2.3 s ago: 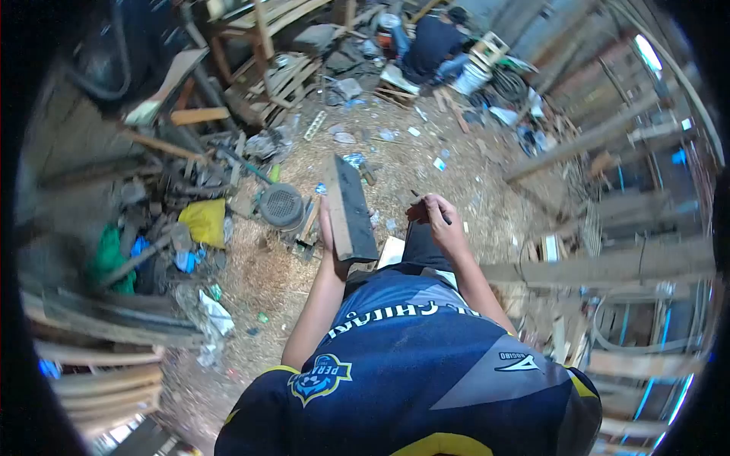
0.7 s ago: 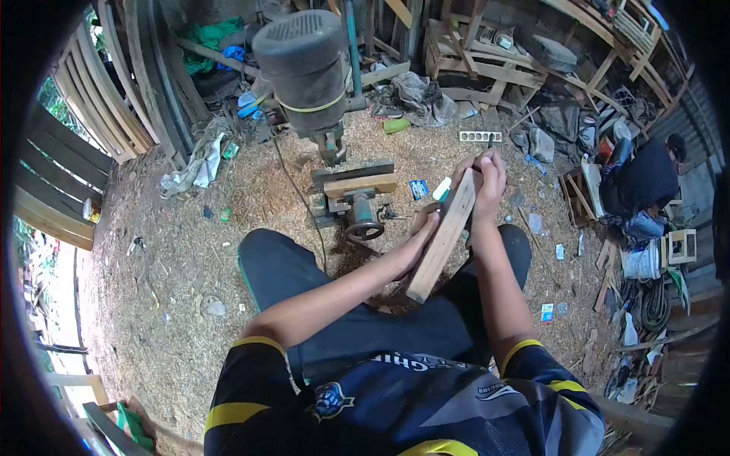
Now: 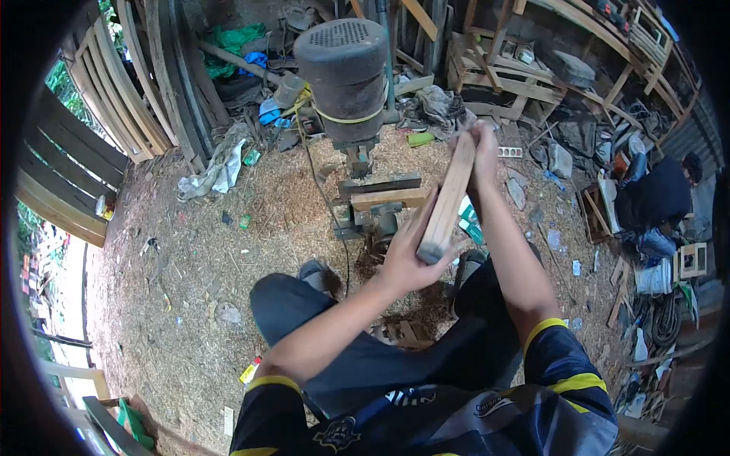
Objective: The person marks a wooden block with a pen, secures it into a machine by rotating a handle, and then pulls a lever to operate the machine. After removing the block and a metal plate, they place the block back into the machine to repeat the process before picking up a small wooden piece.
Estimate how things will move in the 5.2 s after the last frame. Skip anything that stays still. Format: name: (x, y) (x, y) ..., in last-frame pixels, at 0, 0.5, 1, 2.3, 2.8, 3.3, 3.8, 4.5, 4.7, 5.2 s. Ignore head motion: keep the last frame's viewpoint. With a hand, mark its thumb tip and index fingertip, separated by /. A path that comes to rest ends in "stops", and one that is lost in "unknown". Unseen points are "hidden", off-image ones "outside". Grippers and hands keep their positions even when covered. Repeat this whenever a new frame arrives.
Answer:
wooden block with a dark face: (447, 198) (402, 194) (405, 181) (454, 215) (447, 209) stops
black pen: (464, 128) (425, 109) hidden (536, 229) (511, 244) (508, 247) (500, 258) (495, 264) (494, 263) (497, 258)
left hand: (446, 250)/(434, 190) (402, 230)/(390, 193) (406, 215)/(398, 176) (445, 263)/(442, 216) (439, 249)/(436, 205) (445, 264)/(445, 213) (449, 270)/(451, 211) (458, 262)/(446, 200) (456, 264)/(445, 200) (447, 265)/(448, 202)
right hand: (479, 123)/(467, 132) (435, 100)/(431, 112) (484, 103)/(475, 116) (524, 227)/(516, 227) (495, 241)/(496, 237) (489, 247)/(492, 241) (476, 256)/(478, 255) (469, 261)/(473, 260) stops

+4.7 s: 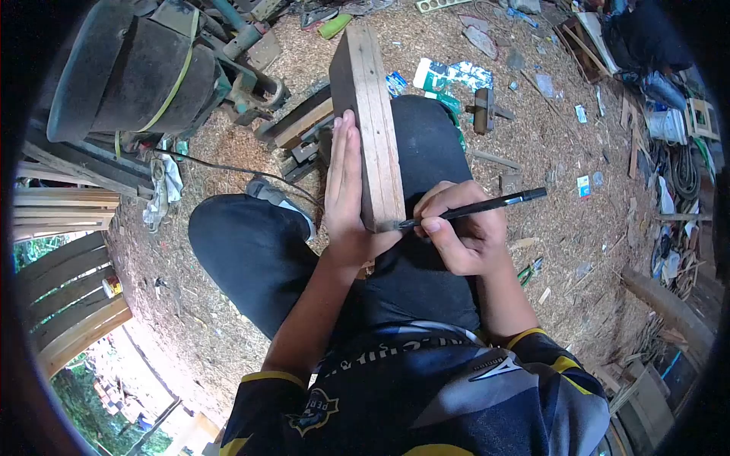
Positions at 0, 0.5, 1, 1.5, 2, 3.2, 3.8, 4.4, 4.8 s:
wooden block with a dark face: (367, 128) (367, 128) (369, 127) (373, 125) (379, 124) (416, 135) (433, 142) stops
black pen: (471, 209) (475, 197) (477, 202) (480, 194) (481, 176) (526, 94) (544, 58) (549, 35) (586, 141)
left hand: (416, 205)/(349, 123) (404, 208)/(354, 124) (406, 210)/(358, 124) (415, 207)/(366, 125) (421, 211)/(370, 125) (434, 228)/(402, 148) (450, 238)/(419, 158) (463, 258)/(432, 162) (464, 253)/(428, 151)
right hand: (424, 218)/(430, 213) (422, 210)/(428, 206) (419, 210)/(425, 204) (424, 201)/(428, 194) (424, 186)/(430, 178) (461, 100)/(469, 94) (489, 64)/(495, 54) (497, 38)/(504, 29) (530, 130)/(538, 125)

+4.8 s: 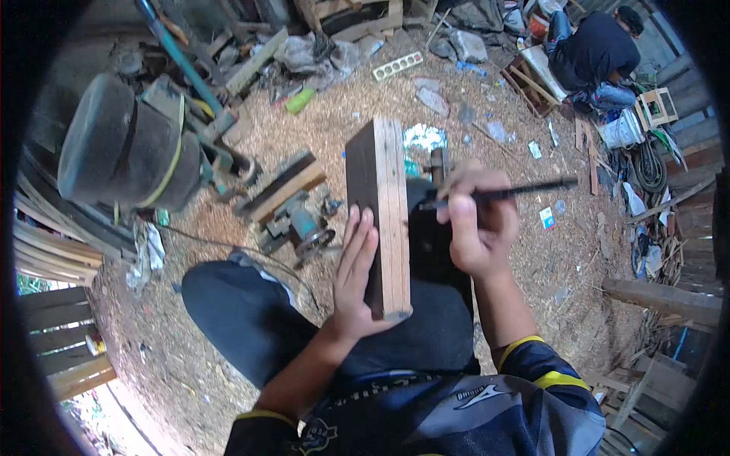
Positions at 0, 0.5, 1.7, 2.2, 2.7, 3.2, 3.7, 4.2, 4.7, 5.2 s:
wooden block with a dark face: (380, 215) (383, 230) (386, 234) (392, 231) (395, 229) (402, 229) (412, 229) (415, 231) stops
black pen: (497, 194) (473, 312) (473, 295) (474, 309) (480, 318) (472, 320) (488, 289) (501, 250) (509, 189) (515, 156)
left hand: (417, 303)/(373, 226) (423, 307)/(384, 233) (427, 306)/(390, 236) (429, 308)/(394, 238) (431, 309)/(395, 238) (430, 306)/(403, 242) (436, 314)/(413, 245) (435, 321)/(413, 247) (434, 325)/(416, 251) (436, 327)/(419, 251)
right hand: (448, 198)/(454, 192) (415, 314)/(430, 307) (413, 305)/(427, 298) (412, 296)/(425, 291) (423, 309)/(427, 303) (426, 308)/(432, 301) (438, 277)/(448, 269) (446, 245)/(456, 237) (460, 191)/(467, 185) (470, 160)/(473, 154)

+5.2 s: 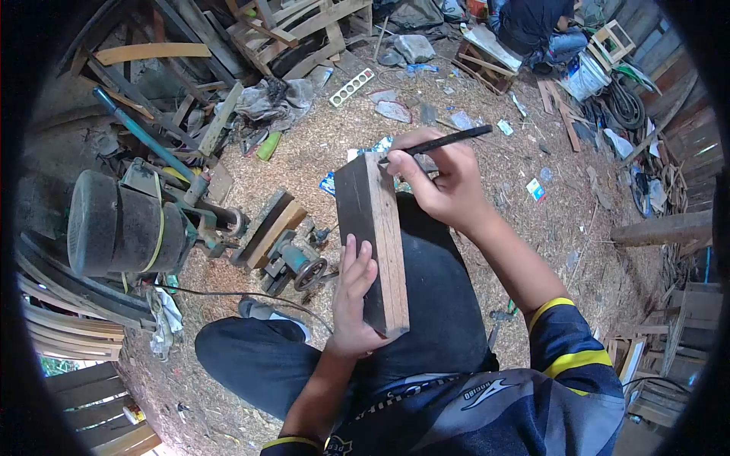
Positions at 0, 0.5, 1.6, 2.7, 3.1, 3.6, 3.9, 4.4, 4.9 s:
wooden block with a dark face: (372, 243) (368, 243) (366, 242) stops
black pen: (437, 144) (435, 175) (422, 150) (416, 134) (410, 131) (408, 142) (411, 165) (421, 236) (426, 211)
right hand: (394, 163)/(396, 156) (389, 194)/(393, 186) (379, 172)/(383, 163) (376, 154)/(379, 146) (372, 151)/(375, 143) (367, 156)/(371, 149) (367, 174)/(372, 167) (377, 227)/(380, 222) (378, 216)/(383, 215)

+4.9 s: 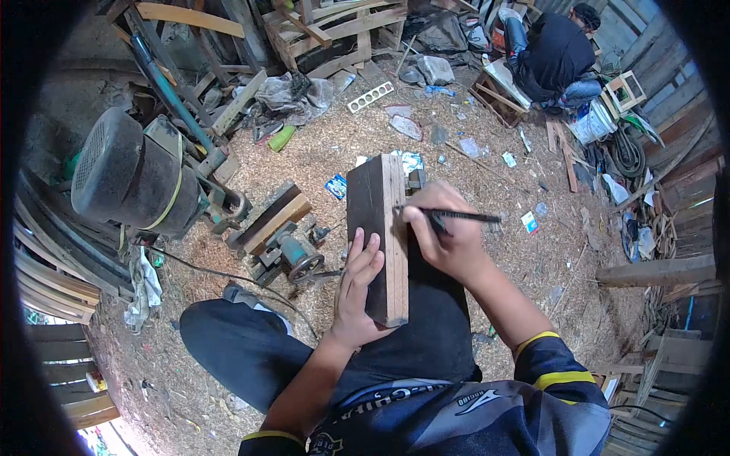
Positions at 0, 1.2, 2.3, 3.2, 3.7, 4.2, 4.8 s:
wooden block with a dark face: (380, 237) (364, 237) (362, 238) (344, 231) (383, 266) (376, 285) (351, 287)
black pen: (448, 213) (436, 288) (426, 310) (425, 272) (441, 345) (401, 362) (378, 357)
left hand: (415, 316)/(383, 252) (394, 297)/(369, 243) (386, 300)/(366, 244) (345, 280)/(323, 237) (372, 323)/(358, 269) (368, 336)/(353, 294) (341, 326)/(332, 279)
right hand: (404, 211)/(410, 210) (391, 292)/(394, 287) (389, 310)/(384, 307) (388, 273)/(383, 264) (379, 345)/(383, 331) (348, 348)/(350, 343) (332, 341)/(331, 340)

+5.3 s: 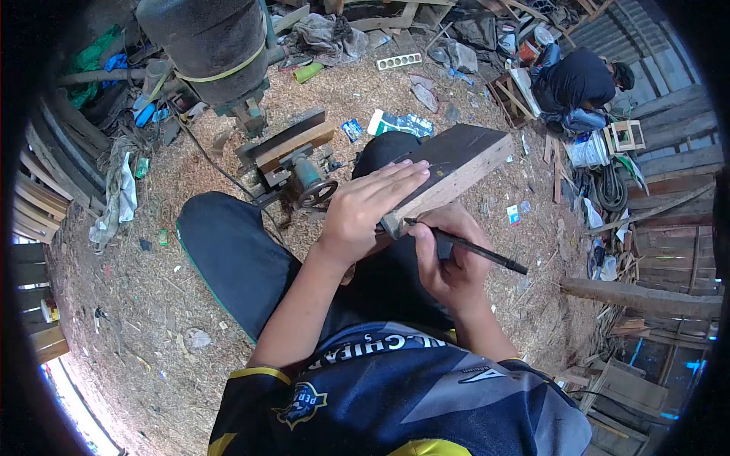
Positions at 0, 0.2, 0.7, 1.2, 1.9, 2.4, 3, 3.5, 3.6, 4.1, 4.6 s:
black pen: (465, 245) (462, 249) (457, 251) (454, 254) (453, 252) (457, 250) (480, 237) (470, 242) (514, 201) (505, 209) (529, 200)
right hand: (411, 231)/(422, 225) (405, 235)/(415, 230) (400, 236)/(411, 230) (401, 235)/(410, 231) (399, 234)/(408, 231) (406, 230)/(415, 226) (438, 209)/(449, 206) (445, 206)/(452, 201) (475, 182)/(484, 176) (472, 186)/(484, 183) (507, 169)/(515, 168)

